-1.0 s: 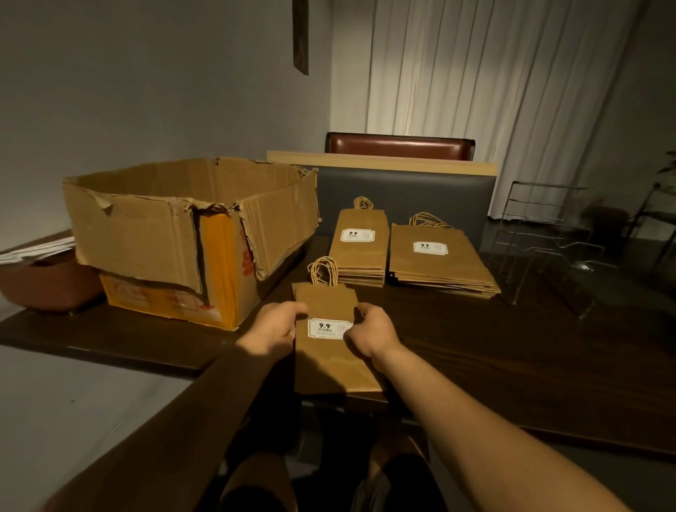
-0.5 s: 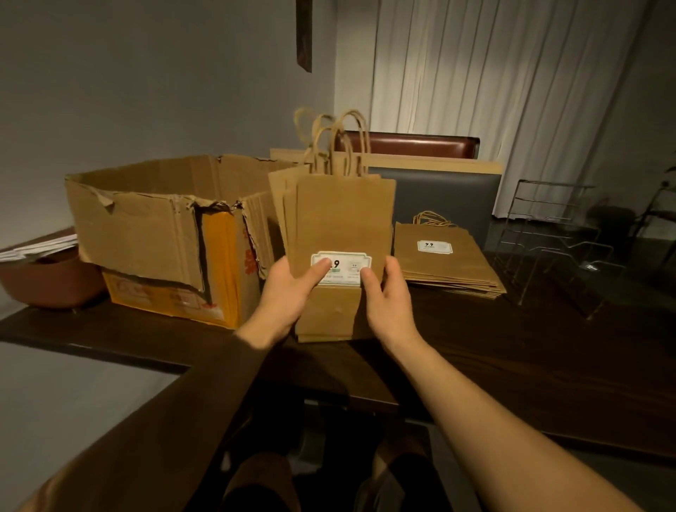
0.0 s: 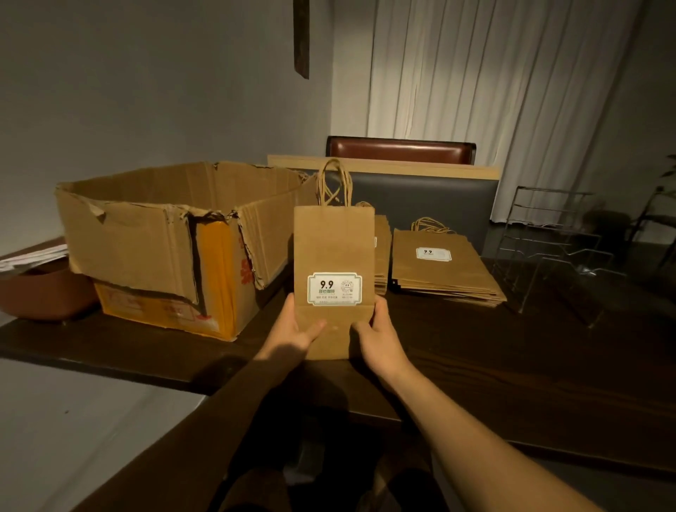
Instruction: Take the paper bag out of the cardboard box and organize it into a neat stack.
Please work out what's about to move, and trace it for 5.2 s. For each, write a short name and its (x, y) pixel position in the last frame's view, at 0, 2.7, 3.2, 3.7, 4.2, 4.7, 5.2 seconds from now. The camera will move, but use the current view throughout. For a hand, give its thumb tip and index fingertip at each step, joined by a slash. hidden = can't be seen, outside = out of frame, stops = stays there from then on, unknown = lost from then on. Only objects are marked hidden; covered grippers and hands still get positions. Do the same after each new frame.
stack of narrow brown paper bags: (334, 281) (321, 334) stops
bunch of narrow brown paper bags: hidden hidden hidden (219, 232) (188, 164) (193, 132) (300, 165)
wide brown paper bag: hidden hidden hidden hidden (221, 119) (256, 90) (376, 194)

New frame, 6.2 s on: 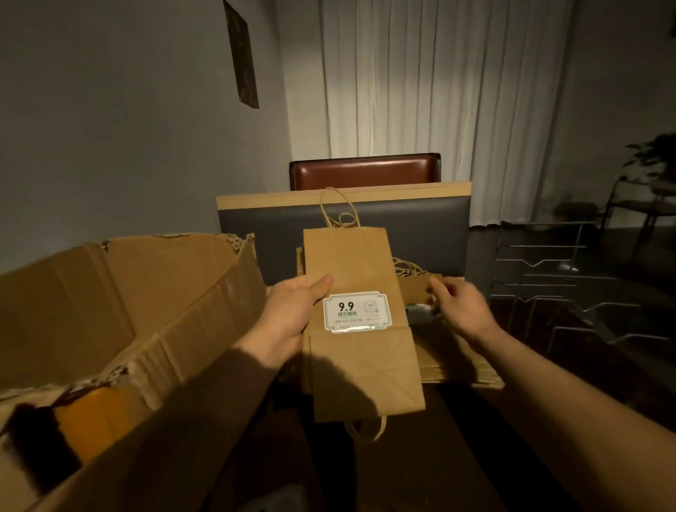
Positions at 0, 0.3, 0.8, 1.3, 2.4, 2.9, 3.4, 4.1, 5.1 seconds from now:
stack of narrow brown paper bags: (269, 480) (269, 480) (269, 480) (269, 480) (269, 480) (269, 480) (269, 480) (269, 480) (296, 501)
bunch of narrow brown paper bags: (357, 322) (378, 365) (388, 403) (391, 389) (399, 392) (482, 357) (456, 363) (467, 395) outside
wide brown paper bag: (438, 322) (446, 344) stops
left hand: (331, 281)/(337, 284) (324, 317)/(339, 319) (330, 380)/(292, 325) (321, 373)/(323, 350) (335, 373)/(329, 354) (337, 342)/(344, 341) (305, 275)/(307, 255) (431, 384)/(394, 358) outside/(233, 489)
right hand: (429, 284)/(427, 291) (399, 334)/(394, 342) (422, 364)/(415, 374) (458, 353)/(442, 351) (461, 363)/(451, 349) (516, 304)/(493, 296) (488, 312)/(469, 304) (504, 374)/(503, 345) outside

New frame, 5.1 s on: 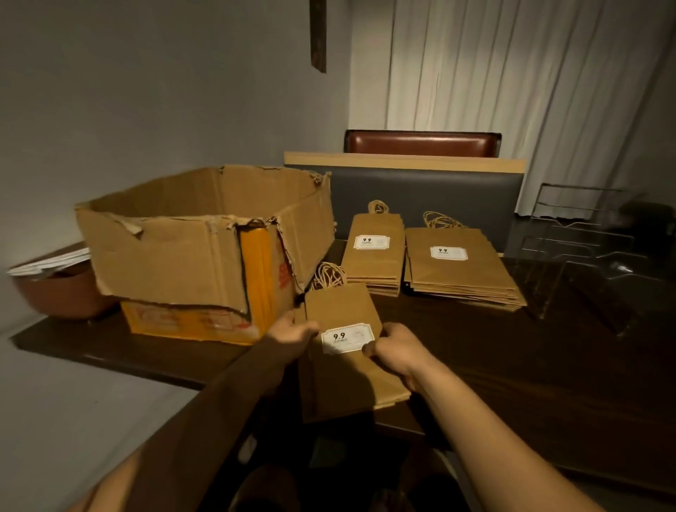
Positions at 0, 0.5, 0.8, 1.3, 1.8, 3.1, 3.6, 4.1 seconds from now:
stack of narrow brown paper bags: (343, 359) (377, 359) (439, 288) (417, 295) (388, 376) hidden hidden (409, 368)
bunch of narrow brown paper bags: hidden hidden hidden hidden hidden (249, 260) (271, 265) (243, 233)
left hand: (329, 324)/(315, 320) (364, 335)/(368, 312) (398, 284)/(391, 269) (393, 331)/(387, 304) (368, 363)/(348, 325) (221, 236)/(215, 230) unknown
right hand: (363, 354)/(359, 337) (392, 371)/(401, 336) (431, 322)/(443, 283) (418, 341)/(426, 311) (392, 391)/(418, 360) (281, 234)/(284, 233) (276, 239)/(279, 244) (245, 191)/(259, 206)

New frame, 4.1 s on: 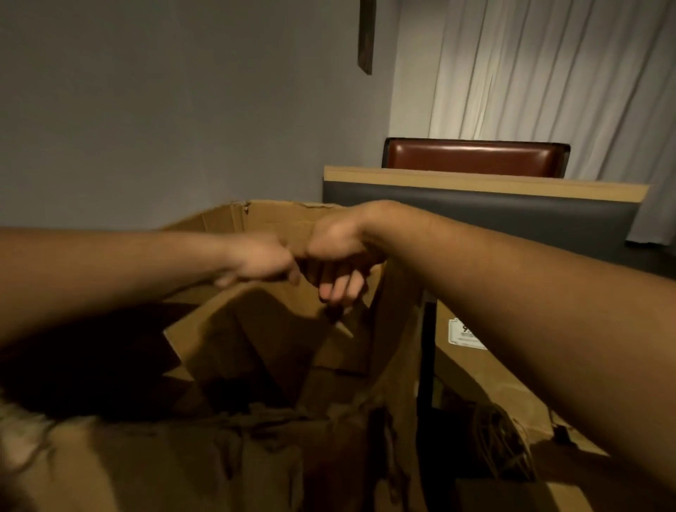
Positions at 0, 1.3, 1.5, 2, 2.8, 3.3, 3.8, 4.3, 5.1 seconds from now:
bunch of narrow brown paper bags: (285, 333) outside outside outside outside outside outside outside outside
left hand: (298, 281)/(301, 274) outside outside outside outside outside outside outside outside
right hand: (292, 259)/(315, 286) outside outside outside outside outside outside outside outside

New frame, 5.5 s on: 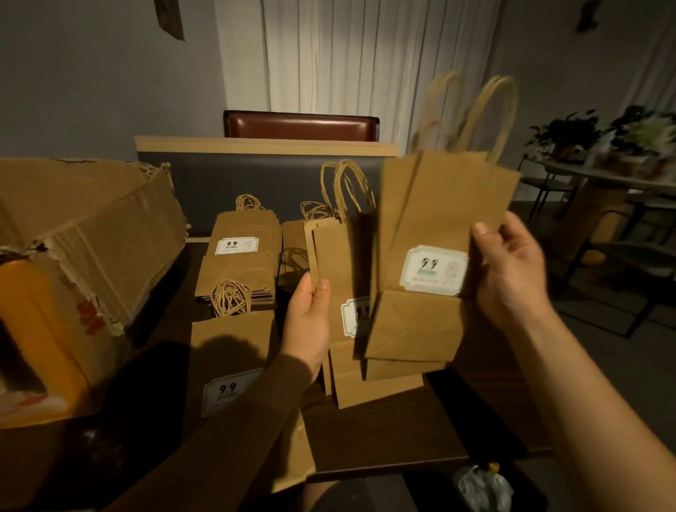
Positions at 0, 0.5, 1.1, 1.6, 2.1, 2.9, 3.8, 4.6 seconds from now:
bunch of narrow brown paper bags: (407, 280) (389, 293) (393, 267) (387, 271) (373, 282) (362, 283) (347, 284) (379, 276)
left hand: (326, 279)/(323, 261) (338, 268)/(314, 251) (350, 238)/(358, 240) (382, 312)/(355, 282) (366, 281)/(332, 258) (288, 210)/(297, 208) (298, 243)/(303, 248) (373, 284)/(336, 262)
right hand: (472, 229)/(471, 212) (472, 248)/(470, 235) (429, 266)/(441, 241) (410, 284)/(402, 278) (410, 284)/(417, 262) (395, 293)/(389, 280) (385, 282)/(379, 267) (391, 293)/(388, 277)

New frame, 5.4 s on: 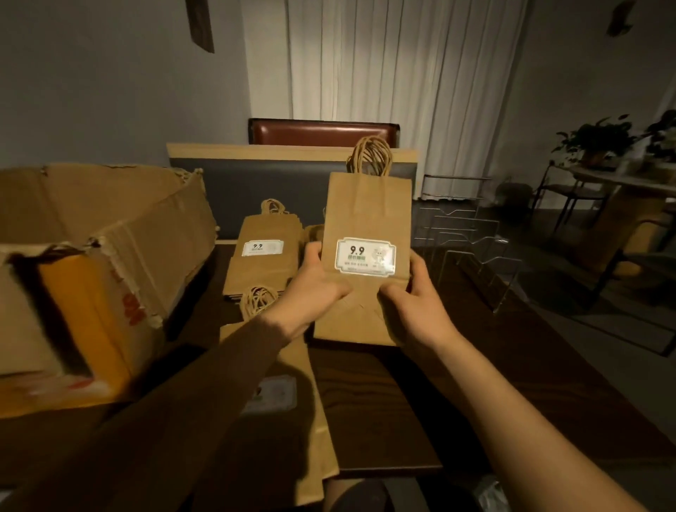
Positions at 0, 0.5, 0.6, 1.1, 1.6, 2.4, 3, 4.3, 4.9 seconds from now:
stack of narrow brown paper bags: (275, 401) (275, 401) (275, 401) (257, 410) (274, 333) (214, 391) (224, 358) stops
bunch of narrow brown paper bags: (364, 259) (258, 385) (258, 400) hidden hidden hidden hidden hidden hidden
stack of wide brown paper bags: (313, 238) (313, 238) (313, 238) (313, 238) (313, 238) (313, 238) (337, 258) (362, 207) (424, 313)
left hand: (350, 290)/(336, 248) (233, 383)/(233, 375) (234, 407)/(236, 396) (260, 362)/(266, 343) (275, 345)/(258, 319) (211, 401)/(211, 371) (333, 268)/(323, 251) (332, 203)/(306, 215) (376, 303)/(357, 283)
right hand: (379, 284)/(396, 247) (271, 384)/(284, 389) (265, 399)/(294, 390) (287, 373)/(298, 356) (298, 348)/(311, 318) (246, 388)/(259, 397) (379, 259)/(391, 265) (392, 217)/(418, 195) (443, 351)/(460, 310)

